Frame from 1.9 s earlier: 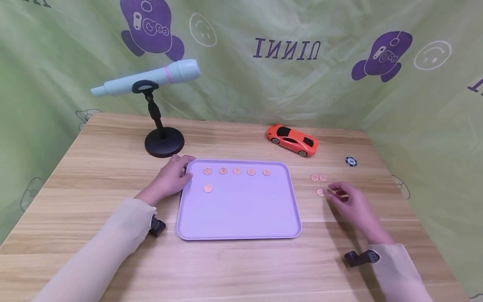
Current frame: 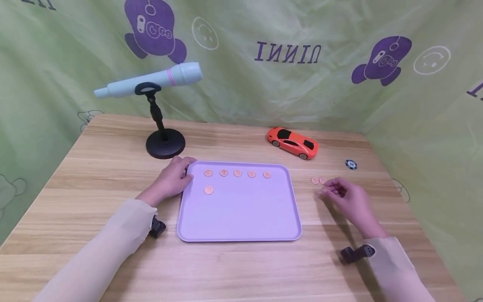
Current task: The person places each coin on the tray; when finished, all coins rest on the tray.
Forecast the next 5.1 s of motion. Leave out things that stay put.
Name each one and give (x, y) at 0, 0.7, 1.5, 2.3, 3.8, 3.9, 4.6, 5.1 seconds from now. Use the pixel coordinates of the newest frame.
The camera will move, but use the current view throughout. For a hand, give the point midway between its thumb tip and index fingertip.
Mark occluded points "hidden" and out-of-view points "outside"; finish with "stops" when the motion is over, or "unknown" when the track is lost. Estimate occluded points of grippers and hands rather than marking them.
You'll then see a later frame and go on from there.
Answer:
copper coin: (325, 190) (257, 181) (223, 187) stops
right hand: (325, 190) (257, 181) (221, 189) (223, 189) (316, 189) (319, 192) stops

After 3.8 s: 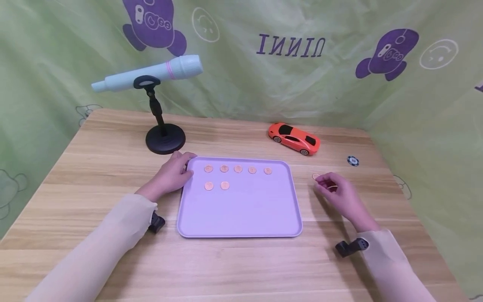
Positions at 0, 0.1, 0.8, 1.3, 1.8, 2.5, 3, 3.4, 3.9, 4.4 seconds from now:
copper coin: hidden hidden (321, 190) (322, 192) (305, 186) (256, 184) (242, 185) stops
right hand: (317, 186) (321, 189) (322, 191) (322, 192) (305, 185) (255, 185) (240, 186) (239, 187) (238, 187) (276, 178)

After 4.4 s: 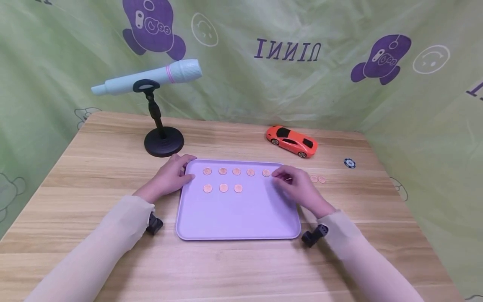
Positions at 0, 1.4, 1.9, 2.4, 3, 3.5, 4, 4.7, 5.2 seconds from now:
copper coin: (321, 180) (320, 178) (322, 178) (325, 181) (314, 178) (282, 182) (256, 189) stops
right hand: (274, 180) (321, 178) (322, 179) (323, 182) (318, 177) (282, 182) (255, 190) stops

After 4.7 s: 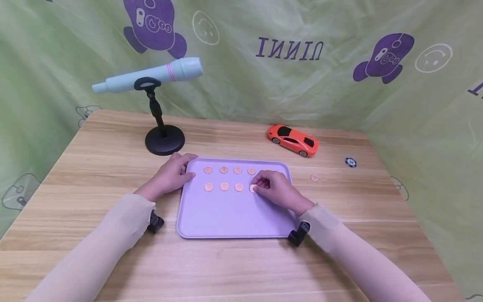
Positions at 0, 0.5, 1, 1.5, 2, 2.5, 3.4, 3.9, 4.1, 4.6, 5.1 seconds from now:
copper coin: (315, 178) (315, 178) (315, 178) (315, 178) (315, 176) (316, 176) (314, 175) (291, 179) (280, 183) (270, 188) (269, 188)
right hand: (253, 188) (253, 188) (268, 182) (316, 176) (316, 174) (316, 175) (314, 174) (290, 179) (278, 185) (269, 190) (268, 189)

